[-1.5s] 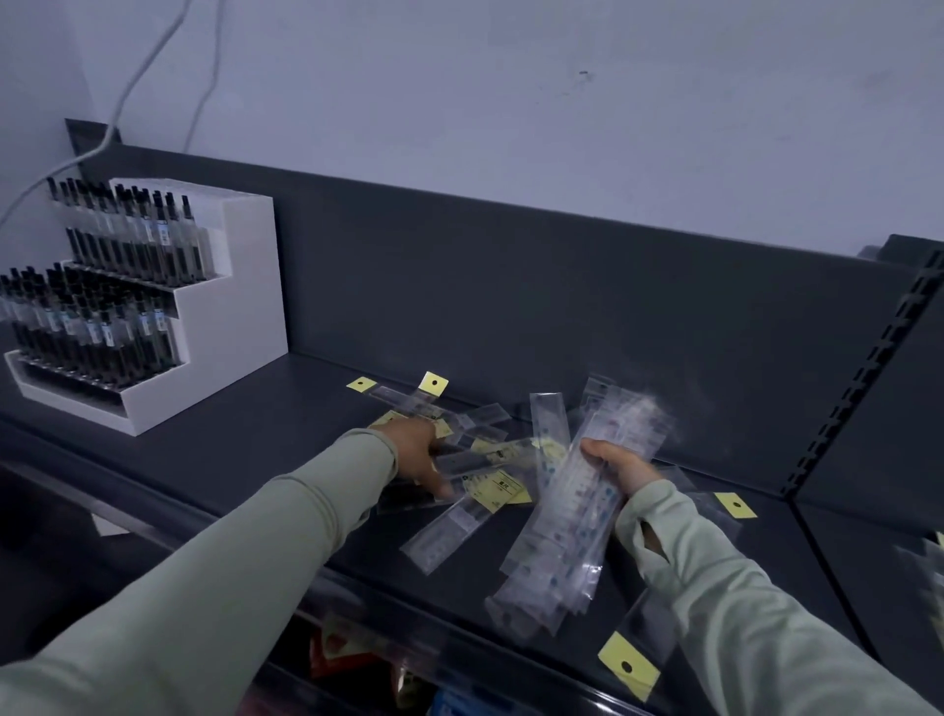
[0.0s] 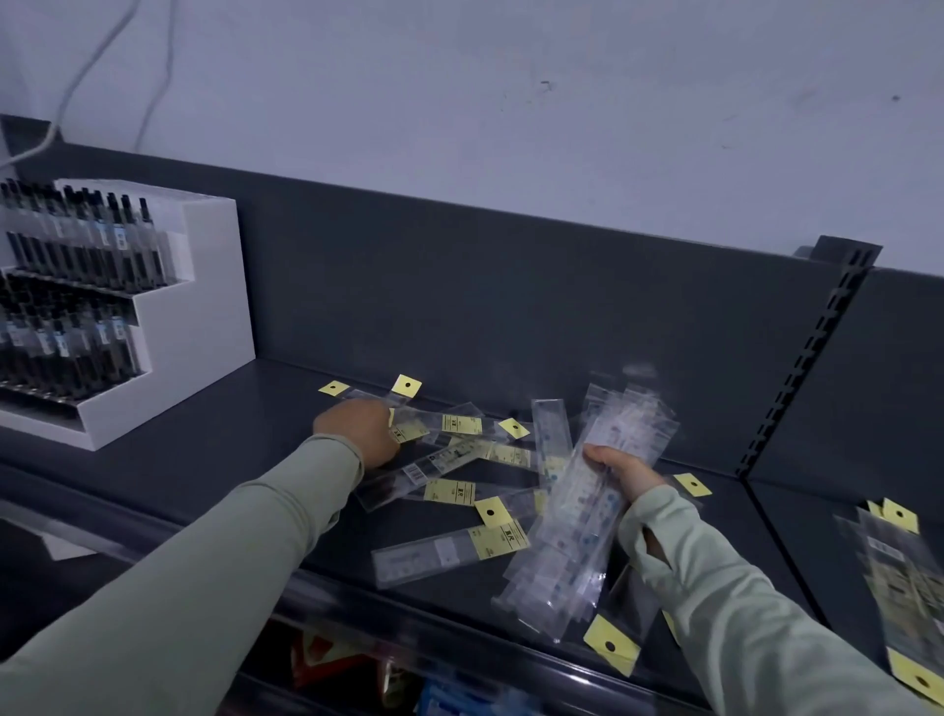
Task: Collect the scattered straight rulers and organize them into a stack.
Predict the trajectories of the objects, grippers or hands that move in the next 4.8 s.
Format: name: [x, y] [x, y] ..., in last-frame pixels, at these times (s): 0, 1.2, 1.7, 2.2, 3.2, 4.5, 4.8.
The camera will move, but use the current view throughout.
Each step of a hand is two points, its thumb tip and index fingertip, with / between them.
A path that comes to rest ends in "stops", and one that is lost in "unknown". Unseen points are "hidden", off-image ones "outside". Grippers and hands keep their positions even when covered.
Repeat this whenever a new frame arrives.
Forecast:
bundle of clear-sleeved rulers: [587, 505] [590, 502] [614, 510] [654, 519] [777, 558] outside outside
yellow-tagged ruler: [369, 397] [413, 354] [381, 392] stops
yellow-tagged ruler: [450, 424] [457, 426] [457, 393] [443, 419] [411, 478] hidden hidden
left hand: [397, 437]/[386, 426] [429, 427]/[423, 424] [419, 383]/[421, 391] [514, 450]/[518, 435] [710, 508]/[668, 523] outside outside
right hand: [573, 448]/[580, 456] [581, 441]/[583, 447] [607, 451]/[606, 458] [650, 456]/[651, 470] [767, 498]/[775, 511] outside outside

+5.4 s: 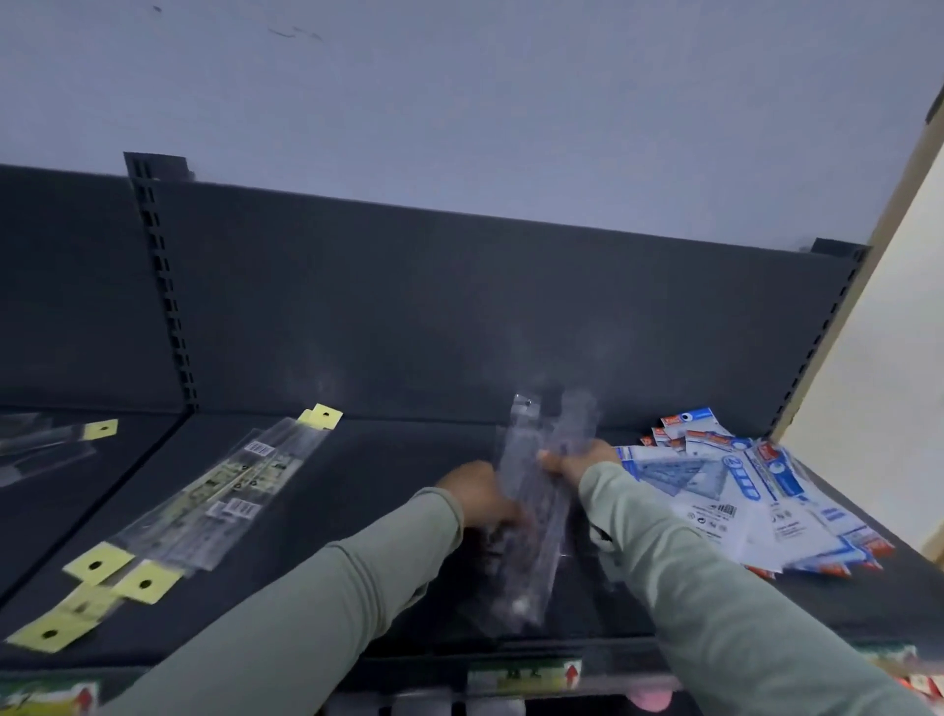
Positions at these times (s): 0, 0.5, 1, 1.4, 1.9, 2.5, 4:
bundle of clear-sleeved rulers: [534, 505] [527, 526] [500, 433] [500, 433] [500, 433] [500, 433] hidden
bunch of yellow-tagged rulers: [37, 446] [37, 446] [37, 446] [37, 446] [37, 446] outside outside
left hand: [529, 506]/[502, 496] [500, 505]/[473, 497] [240, 533]/[226, 505] outside outside outside outside
right hand: [540, 457]/[554, 457] [546, 460]/[572, 431] [372, 506]/[380, 446] [75, 589]/[89, 504] outside outside outside

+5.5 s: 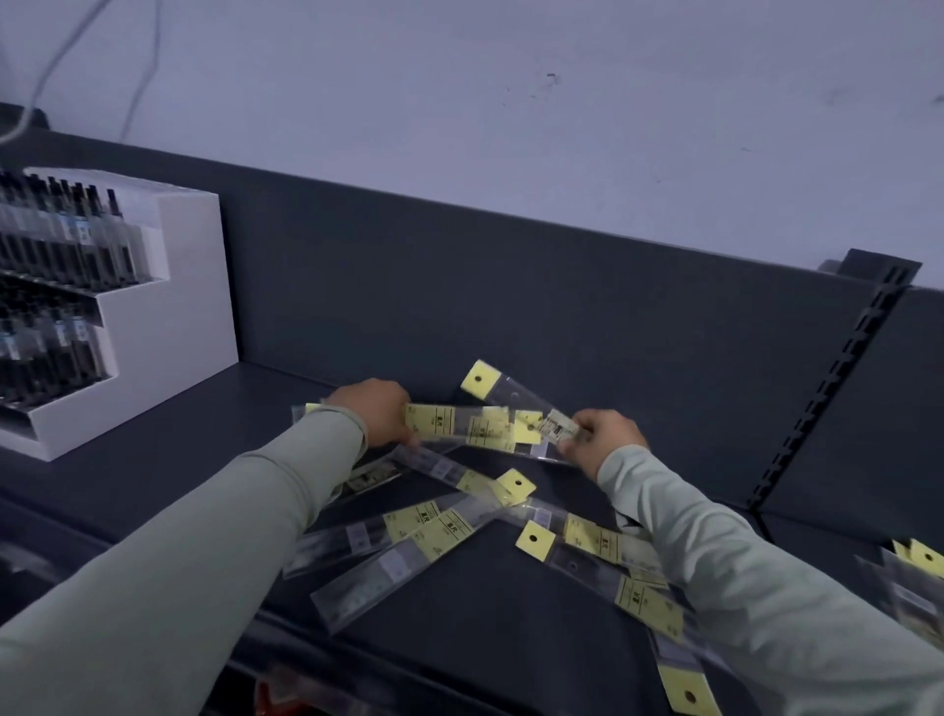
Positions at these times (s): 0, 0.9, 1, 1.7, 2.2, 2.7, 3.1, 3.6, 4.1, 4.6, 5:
bunch of yellow-tagged rulers: [472, 472] [493, 512] [494, 513] [523, 486] [577, 542] [591, 578] [590, 572] [537, 547] [550, 553] [546, 528] [595, 458]
yellow-tagged ruler: [534, 410] [530, 501] [532, 504] [612, 467] [614, 519] hidden hidden hidden hidden hidden hidden
left hand: [418, 441]/[398, 427] [436, 548]/[407, 448] [439, 550]/[403, 472] [423, 515]/[403, 482] [536, 534]/[507, 499] [588, 554]/[557, 522] [612, 543]/[577, 517] [542, 526]/[523, 509] [563, 536]/[547, 516] [547, 516]/[544, 490] [591, 451]/[582, 421]
right hand: [562, 440]/[561, 433] [556, 570]/[572, 516] [559, 569]/[575, 528] [619, 514]/[635, 500] [627, 573]/[655, 559] [608, 540]/[616, 524] [604, 529]/[609, 528] [604, 557]/[600, 553] [592, 523]/[591, 519] [580, 520]/[563, 509] [603, 504]/[613, 480]

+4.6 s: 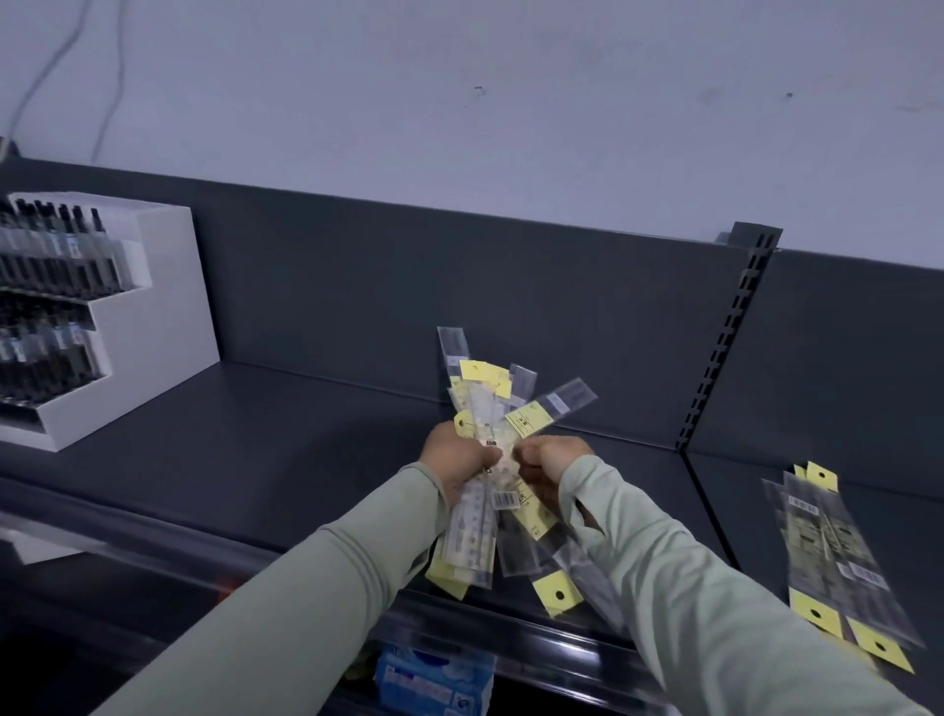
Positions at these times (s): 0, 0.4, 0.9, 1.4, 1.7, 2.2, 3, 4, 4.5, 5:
bunch of yellow-tagged rulers: [494, 469] [525, 405] [774, 437] outside outside outside outside stops
stack of yellow-tagged rulers: hidden hidden hidden hidden hidden [864, 545] outside outside outside outside
yellow-tagged ruler: hidden hidden hidden hidden hidden hidden [845, 567] [891, 472] outside hidden
left hand: [496, 460]/[495, 441] [524, 401]/[517, 378] [717, 418]/[702, 393] [905, 511]/[898, 502] [896, 539]/[848, 535] [838, 525]/[816, 522] [868, 558]/[812, 506] [876, 475]/[892, 484] [898, 489]/[923, 501] [870, 514]/[868, 510]
right hand: [524, 462]/[511, 456] [533, 439]/[543, 422] [745, 471]/[749, 446] outside/[925, 521] [938, 576]/[905, 542] [891, 575]/[891, 569] outside outside outside outside

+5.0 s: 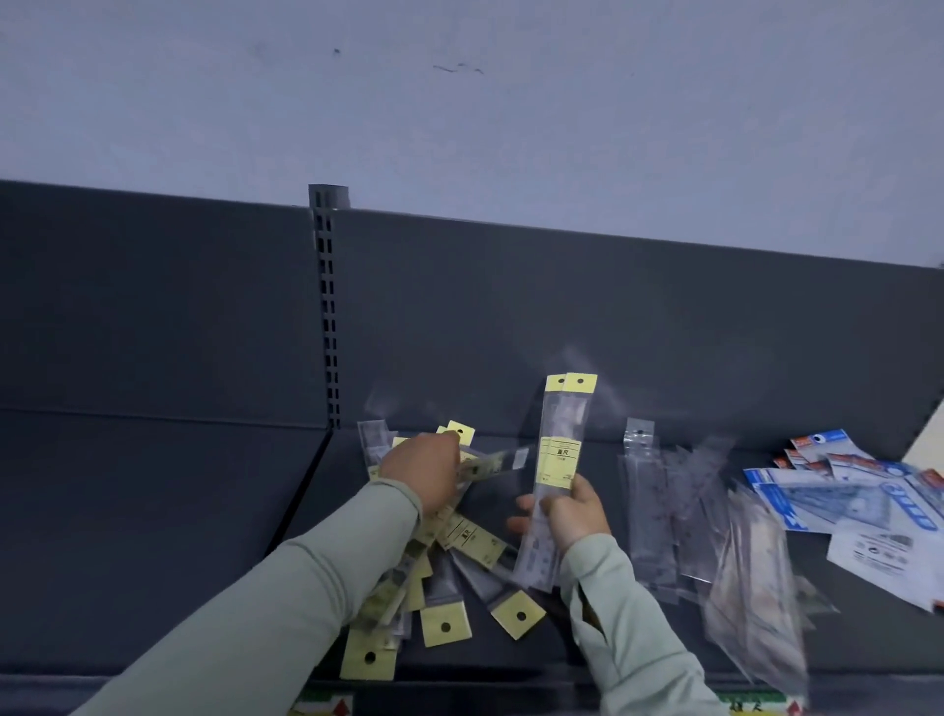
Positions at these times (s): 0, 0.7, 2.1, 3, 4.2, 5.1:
stack of yellow-tagged rulers: [556, 475] [521, 466] [506, 481] [513, 478] [478, 461] [511, 435]
yellow-tagged ruler: [475, 468] [461, 423] hidden hidden hidden hidden
left hand: [442, 463]/[451, 460] [399, 392]/[431, 397] [434, 410]/[434, 426] [449, 512]/[420, 498] [434, 409]/[450, 360] [417, 454]/[435, 476]
right hand: [548, 513]/[543, 475] [517, 474]/[497, 471] [493, 490]/[486, 477] [495, 495]/[490, 471] [474, 499]/[475, 490] [482, 472]/[490, 476]

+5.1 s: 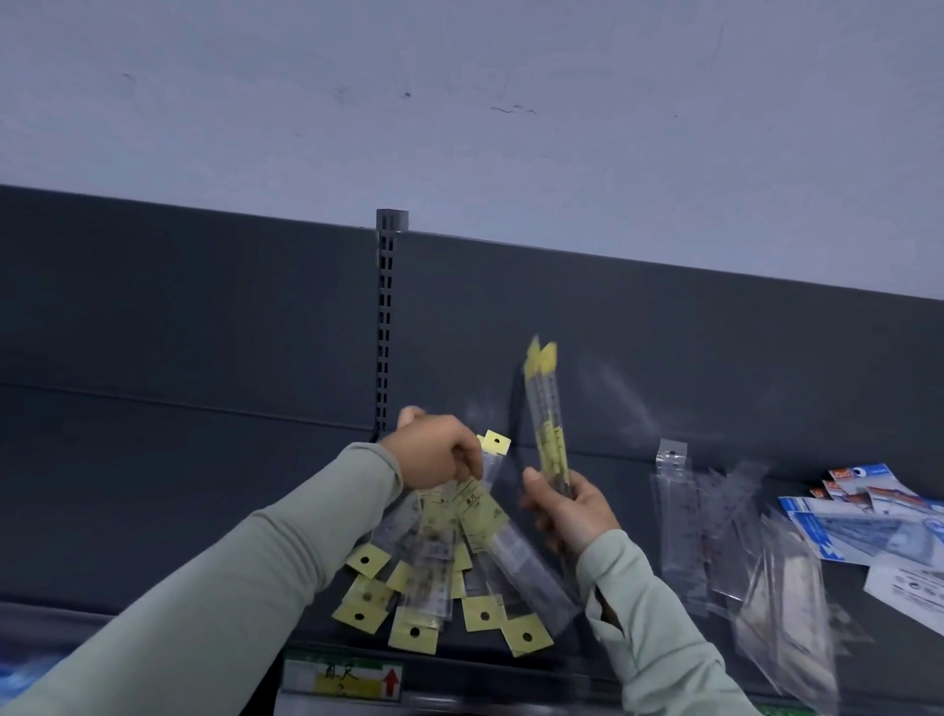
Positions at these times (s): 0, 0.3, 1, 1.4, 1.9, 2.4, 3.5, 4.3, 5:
stack of yellow-tagged rulers: [550, 443] [529, 440] [523, 468] [552, 487] [551, 485] [558, 478] [552, 470] [534, 477] [542, 474]
yellow-tagged ruler: [509, 549] [497, 514] [521, 458] hidden hidden hidden hidden hidden hidden
yellow-tagged ruler: hidden hidden [492, 578] [494, 569] [454, 467] [485, 412] [533, 422] hidden hidden
left hand: [461, 456]/[478, 477] [476, 423]/[473, 396] [508, 425]/[504, 416] [496, 512]/[437, 455] [462, 421]/[461, 423] [465, 405]/[454, 398] [525, 426]/[536, 426] [491, 432]/[500, 437] [469, 497]/[441, 495]
right hand: [521, 476]/[529, 480] [501, 511]/[515, 487] [499, 468]/[490, 473] [523, 487]/[517, 484] [523, 483]/[519, 485] [511, 458]/[506, 477] [498, 482]/[505, 466] [502, 452]/[489, 486] [514, 468]/[502, 483]

